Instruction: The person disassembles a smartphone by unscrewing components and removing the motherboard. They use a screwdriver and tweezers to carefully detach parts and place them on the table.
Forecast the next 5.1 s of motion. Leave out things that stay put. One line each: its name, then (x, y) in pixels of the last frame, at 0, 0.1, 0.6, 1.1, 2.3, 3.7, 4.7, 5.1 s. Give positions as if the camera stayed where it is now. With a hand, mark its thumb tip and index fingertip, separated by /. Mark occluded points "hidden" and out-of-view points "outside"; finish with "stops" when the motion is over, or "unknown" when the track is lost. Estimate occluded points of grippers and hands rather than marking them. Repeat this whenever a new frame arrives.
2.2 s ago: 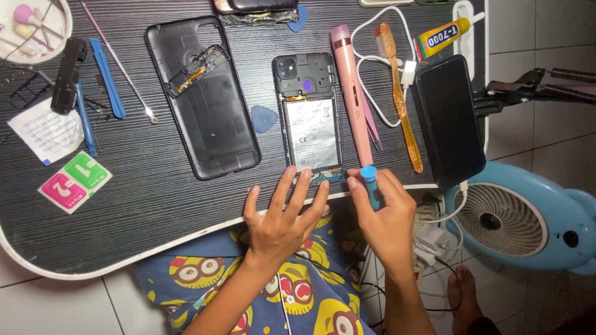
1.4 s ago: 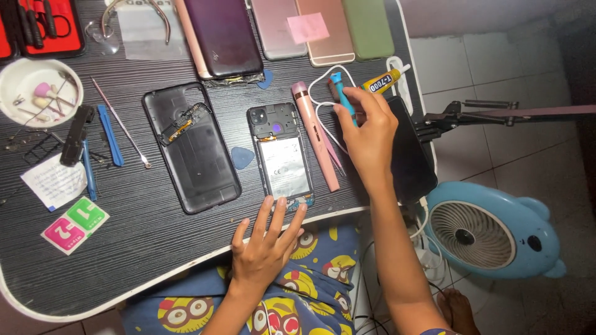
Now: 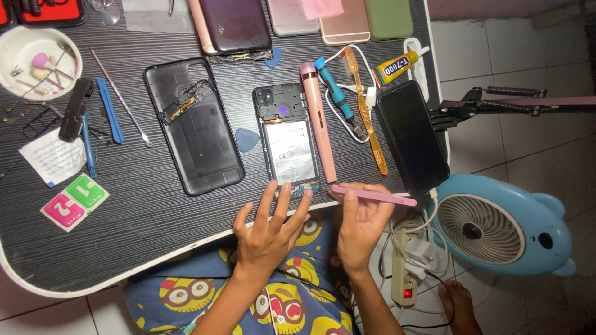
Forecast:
pink tweezers: (372, 195) (371, 191) (366, 187) (363, 185) (270, 158) (348, 221) stops
left hand: (306, 214)/(313, 195) (305, 214)/(312, 195) (305, 214)/(310, 195) (318, 211)/(312, 191) (212, 247)/(219, 227) (315, 205)/(314, 187) stops
right hand: (353, 191)/(368, 188) (349, 188)/(366, 183) (345, 185)/(360, 179) (344, 182)/(355, 179) (248, 155)/(252, 147) (333, 211)/(340, 216) (333, 203)/(345, 211) (332, 207)/(341, 215)

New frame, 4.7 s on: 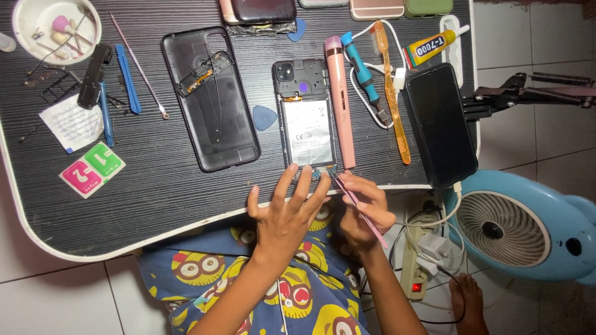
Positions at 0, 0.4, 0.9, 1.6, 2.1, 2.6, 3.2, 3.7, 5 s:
blue screwdriver: (361, 71) (361, 71) (361, 71) (361, 71) (361, 71) (370, 59) (392, 180) (377, 178) (379, 177)
pink tweezers: (359, 209) (355, 212) (366, 209) (394, 197) (380, 134) (362, 133) stops
left hand: (324, 195)/(326, 177) (324, 194)/(326, 177) (322, 192)/(326, 177) (324, 196)/(327, 175) (312, 198)/(307, 182) (306, 201)/(316, 189) (319, 196)/(322, 181) stops
right hand: (345, 196)/(356, 205) (344, 199)/(352, 208) (353, 190)/(359, 201) (378, 186)/(397, 194) (374, 156)/(378, 131) (368, 77)/(373, 60) (375, 184)/(446, 183) (362, 179)/(416, 190) (363, 176)/(419, 186)

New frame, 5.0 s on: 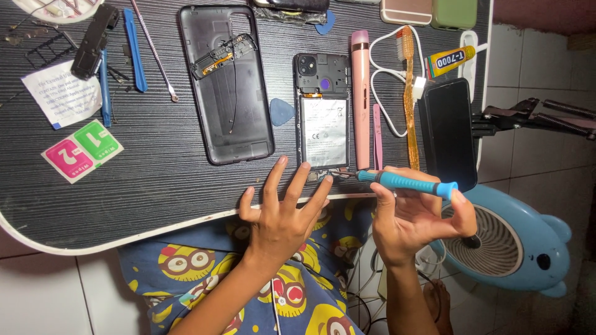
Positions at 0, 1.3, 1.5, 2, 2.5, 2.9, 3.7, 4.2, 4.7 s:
blue screwdriver: (402, 182) (378, 184) (380, 181) (387, 177) (387, 175) (384, 180) (389, 180) (384, 175) (392, 173)
left hand: (325, 192)/(330, 181) (328, 193)/(329, 181) (331, 189)/(330, 181) (329, 189)/(330, 179) (330, 189)/(331, 177) (331, 188)/(330, 176) (322, 180)/(319, 175) (325, 173)/(323, 168) (326, 172)/(324, 169)
right hand: (377, 179)/(444, 196) (380, 191)/(423, 199) (376, 184)/(430, 190) (348, 212)/(436, 178) (378, 177)/(438, 175) (390, 187)/(430, 184) (359, 184)/(442, 187) (376, 178)/(427, 179) (366, 171)/(435, 179)

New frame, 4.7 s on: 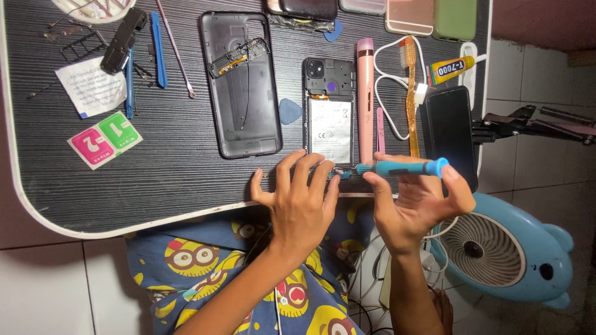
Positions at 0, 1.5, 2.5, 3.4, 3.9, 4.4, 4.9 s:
blue screwdriver: (397, 168) (398, 170) (395, 167) (394, 166) (395, 152) (409, 161) (356, 174)
left hand: (333, 172)/(331, 169) (332, 169)/(332, 164) (333, 169)/(333, 164) (331, 170)/(333, 164) (333, 168)/(333, 163) (344, 172)/(331, 161) (333, 176)/(326, 153)
right hand: (371, 170)/(437, 175) (370, 171)/(437, 178) (365, 167)/(432, 177) (366, 163)/(438, 168) (374, 166)/(433, 146) (391, 178)/(433, 145) (342, 171)/(340, 166)

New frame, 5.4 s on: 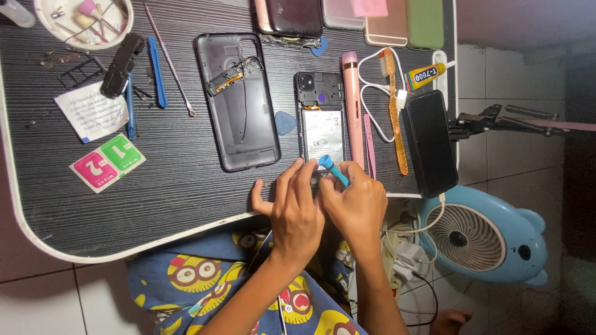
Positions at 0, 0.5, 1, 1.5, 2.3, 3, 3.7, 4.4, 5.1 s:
blue screwdriver: (335, 172) (343, 167) (405, 166) (402, 165) (398, 165) (395, 166) (394, 168) (377, 163) (381, 156)
left hand: (324, 179)/(313, 160) (330, 180)/(318, 165) (328, 182)/(328, 181) stops
right hand: (330, 179)/(337, 179) (334, 174)/(332, 174) (392, 167)/(458, 146) (394, 164)/(457, 158) (384, 165)/(448, 159) (376, 166)/(440, 162) (377, 168)/(438, 165) (367, 175)/(417, 160) (349, 171)/(421, 153)

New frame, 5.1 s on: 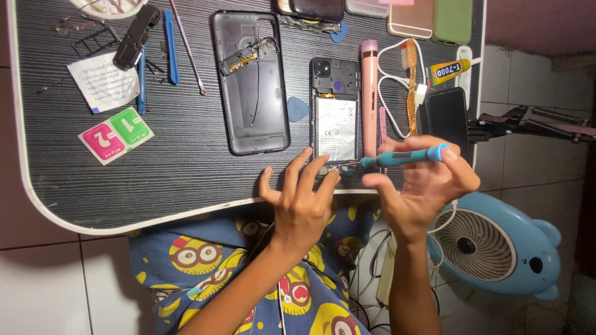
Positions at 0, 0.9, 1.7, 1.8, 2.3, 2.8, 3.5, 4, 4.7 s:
blue screwdriver: (397, 158) (417, 178) (476, 180) (487, 182) (443, 118) (426, 112) (426, 112) (426, 112) hidden
left hand: (326, 174)/(335, 179) (338, 175)/(335, 172) (317, 182)/(338, 176) (322, 173)/(338, 183) (344, 176)/(350, 181) (340, 178)/(344, 191) (346, 185)/(340, 189) (351, 184)/(358, 179) (353, 191)/(355, 186)
right hand: (363, 172)/(442, 159) (393, 185)/(440, 178) (462, 181)/(520, 162) (470, 182)/(523, 162) (400, 121)/(416, 104) (382, 176)/(392, 169) (394, 173)/(394, 159) outside outside

